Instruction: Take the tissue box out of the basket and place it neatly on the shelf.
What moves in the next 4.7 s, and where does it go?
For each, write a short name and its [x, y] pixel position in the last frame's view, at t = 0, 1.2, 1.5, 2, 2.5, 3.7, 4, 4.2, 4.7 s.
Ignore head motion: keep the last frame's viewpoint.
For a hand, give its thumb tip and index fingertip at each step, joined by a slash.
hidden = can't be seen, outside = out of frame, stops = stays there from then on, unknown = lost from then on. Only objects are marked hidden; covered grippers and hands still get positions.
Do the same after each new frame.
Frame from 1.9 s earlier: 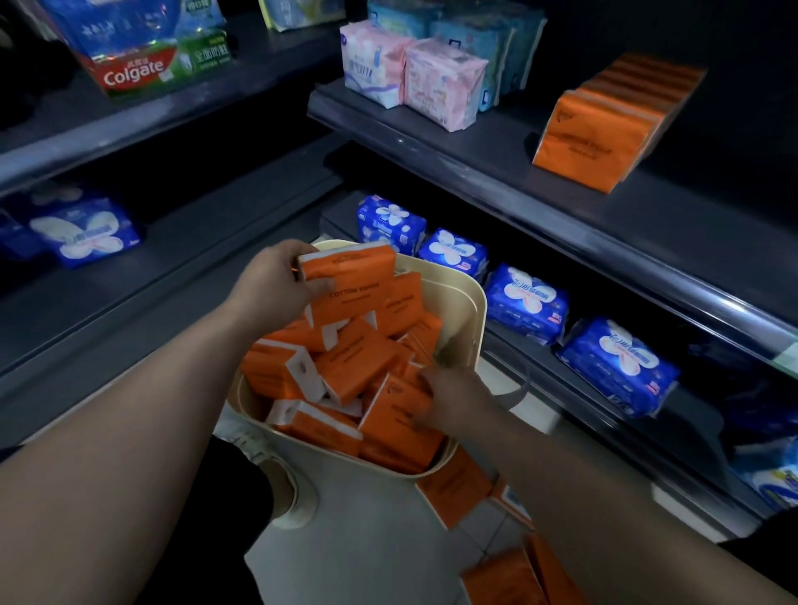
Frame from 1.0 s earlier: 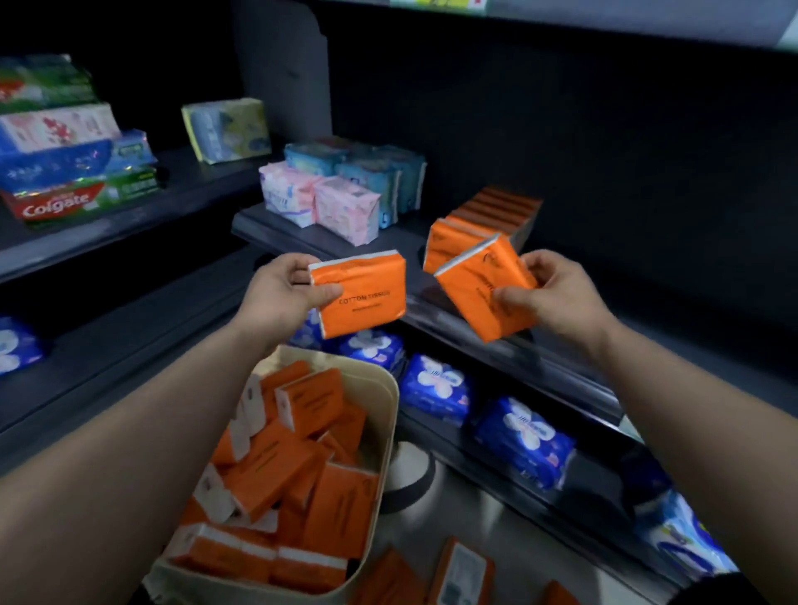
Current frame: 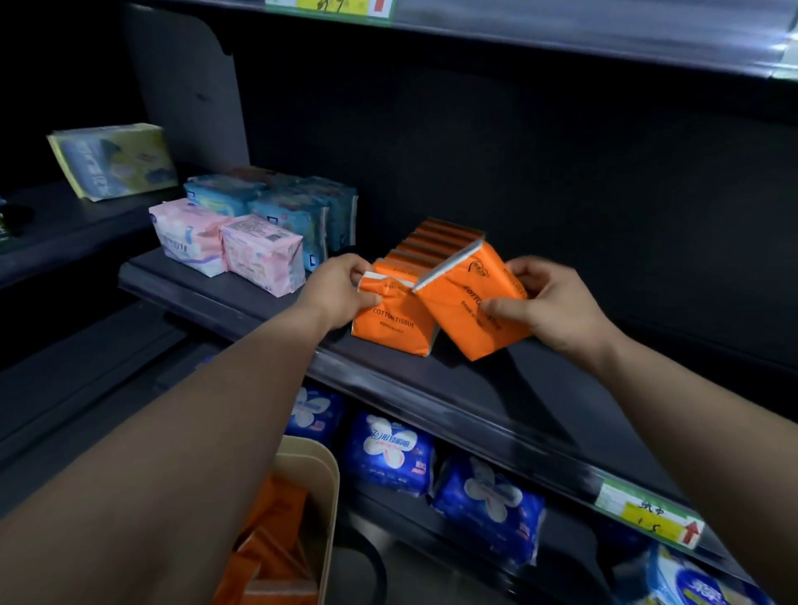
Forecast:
orange tissue pack: [394, 316] [388, 290] stops
orange tissue pack: [474, 301] [376, 323] [380, 325] [376, 333] stops
orange tissue pack: hidden hidden hidden hidden outside [53, 589] [25, 565] [12, 542] [46, 512]
left hand: [379, 300]/[374, 276] [356, 292]/[368, 284] [361, 287]/[366, 282] [330, 287]/[324, 275] [217, 430]/[222, 396] [49, 589]/[72, 535] [26, 555]/[38, 517] [19, 527]/[23, 485] [60, 494]/[61, 458]
right hand: [480, 309]/[493, 283] [380, 319]/[396, 287] [378, 334]/[414, 273] [385, 338]/[429, 270] [342, 446]/[373, 363] [220, 530]/[226, 483] [209, 513]/[202, 470] [195, 521]/[197, 497] [230, 498]/[234, 467]

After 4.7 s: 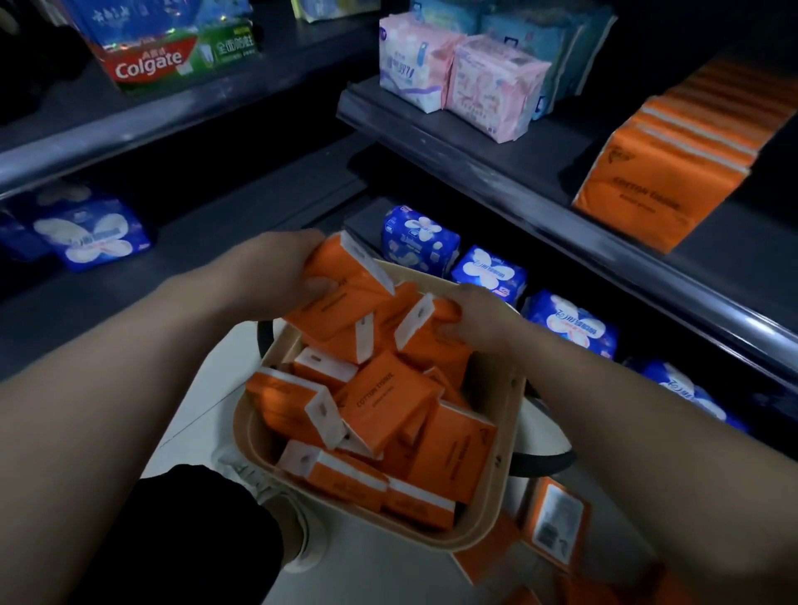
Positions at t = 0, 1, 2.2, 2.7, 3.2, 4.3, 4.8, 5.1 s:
orange tissue pack: [339, 287] outside outside outside outside stops
orange tissue pack: [430, 334] outside outside outside outside outside stops
left hand: [337, 279]/[332, 252] outside outside outside outside/[790, 83] [790, 166]/[760, 138] [426, 340]/[422, 308] [386, 391]/[366, 375]
right hand: [437, 328]/[437, 305] outside outside outside outside outside [577, 320]/[573, 284] [515, 351]/[506, 326]

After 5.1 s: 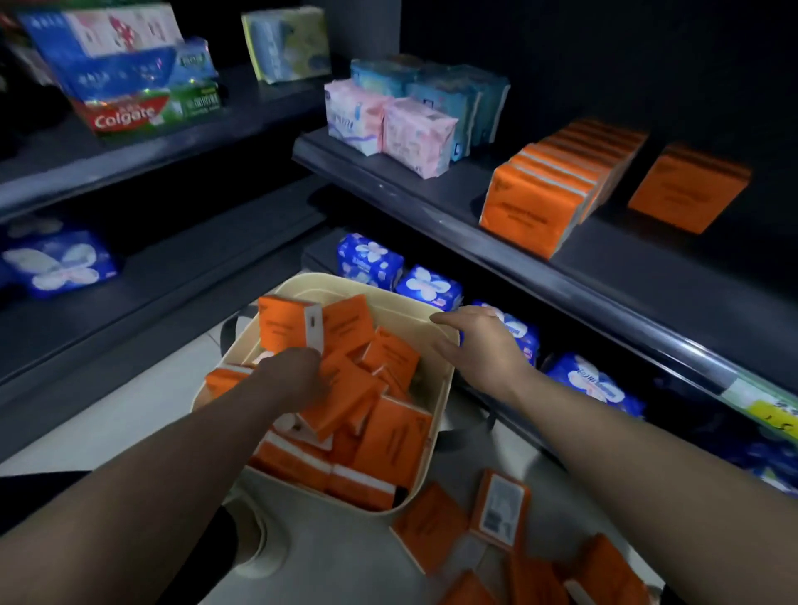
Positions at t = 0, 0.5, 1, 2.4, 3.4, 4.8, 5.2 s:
orange tissue pack: [337, 394] [337, 400] [314, 337] [556, 241] [672, 208] hidden [678, 179]
orange tissue pack: [393, 440] [393, 440] [390, 443] [693, 265] [790, 221] [648, 210] [644, 214]
left hand: [333, 384]/[318, 373] [327, 410]/[313, 383] [303, 349]/[281, 317] [570, 223]/[530, 195] [663, 173]/[666, 158] [630, 153]/[605, 149] [631, 152]/[609, 144]
right hand: [436, 339]/[431, 321] [419, 364]/[411, 346] [394, 405]/[386, 380] [714, 247]/[746, 230] outside [651, 188]/[655, 153] [655, 206]/[675, 157]

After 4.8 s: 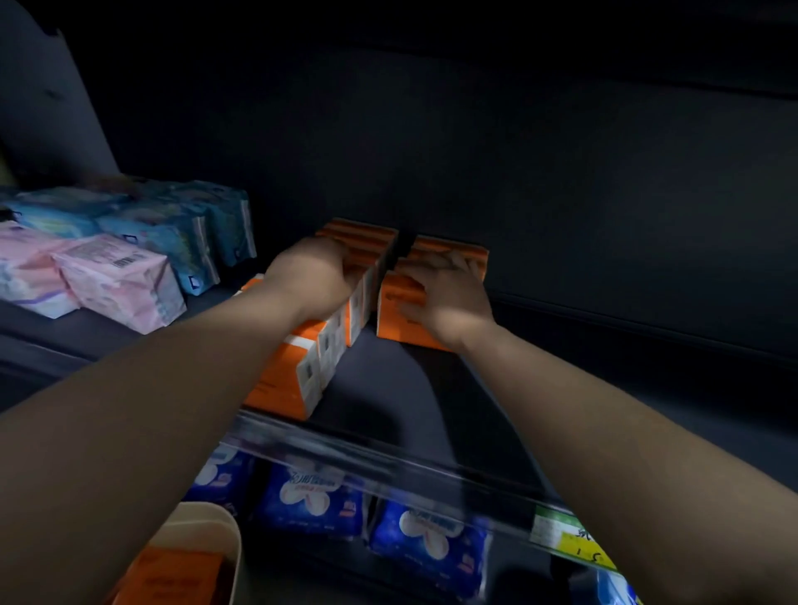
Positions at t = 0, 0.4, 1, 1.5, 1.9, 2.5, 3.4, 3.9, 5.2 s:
orange tissue pack: outside outside outside outside outside outside outside [381, 349] [402, 321]
orange tissue pack: outside outside outside outside outside outside [209, 475] [542, 295] [452, 337]
left hand: [366, 268]/[347, 263] [367, 268]/[349, 258] [286, 341]/[282, 321] outside outside outside outside [375, 348]/[367, 303] [371, 298]/[362, 276]
right hand: [400, 299]/[394, 261] [413, 314]/[415, 261] [364, 373]/[363, 311] outside/[83, 587] outside outside [225, 515]/[262, 447] [557, 320]/[586, 276] [474, 353]/[480, 314]

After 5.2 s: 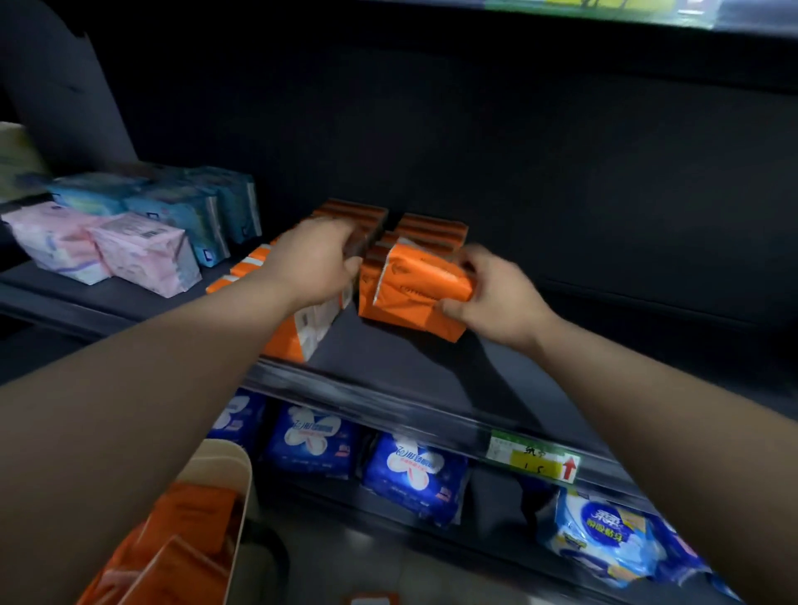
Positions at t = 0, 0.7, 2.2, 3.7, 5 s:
orange tissue pack: [423, 291] [382, 307] [384, 287] stops
orange tissue pack: hidden hidden outside outside [384, 324]
orange tissue pack: outside outside outside [171, 512] [487, 274]
left hand: [358, 261]/[350, 244] [319, 265]/[322, 247] outside outside [357, 311]/[359, 278]
right hand: [441, 304]/[447, 273] [392, 315]/[421, 261] [93, 580]/[105, 531] [155, 487]/[185, 490] [494, 272]/[514, 236]

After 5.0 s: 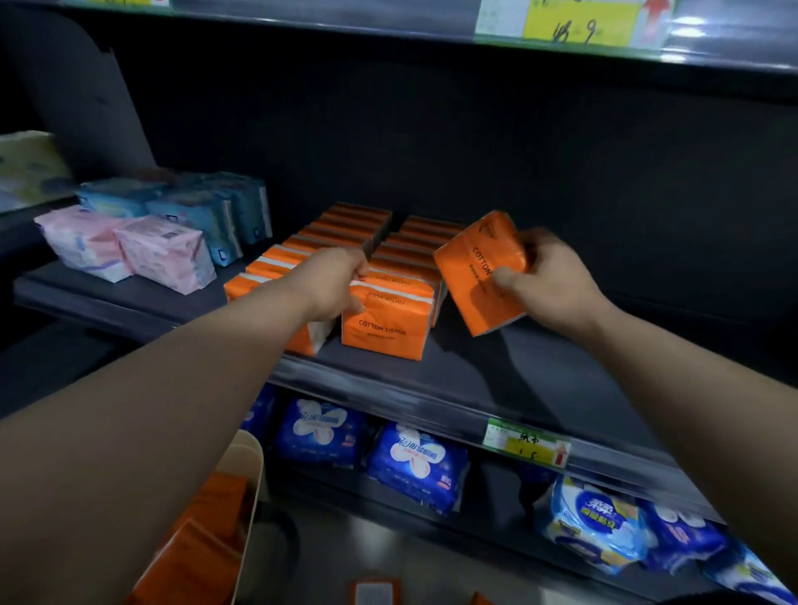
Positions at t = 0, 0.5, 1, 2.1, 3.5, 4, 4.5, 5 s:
orange tissue pack: [388, 319] [385, 322] hidden [388, 298] stops
orange tissue pack: [484, 272] [447, 289] [368, 327] [380, 340] [380, 340] [369, 342] [315, 357] [315, 357]
left hand: [363, 307]/[365, 275] [361, 297]/[363, 274] [299, 295]/[304, 285] [368, 244]/[366, 243] [287, 257]/[288, 244] [228, 332]/[232, 311] [178, 377]/[185, 356] outside/[0, 488]
right hand: [490, 270]/[509, 236] [456, 289]/[462, 255] [374, 334]/[373, 295] [436, 249]/[436, 251] [365, 256]/[378, 227] [374, 327]/[433, 294] [307, 347]/[335, 277] [123, 508]/[140, 444]

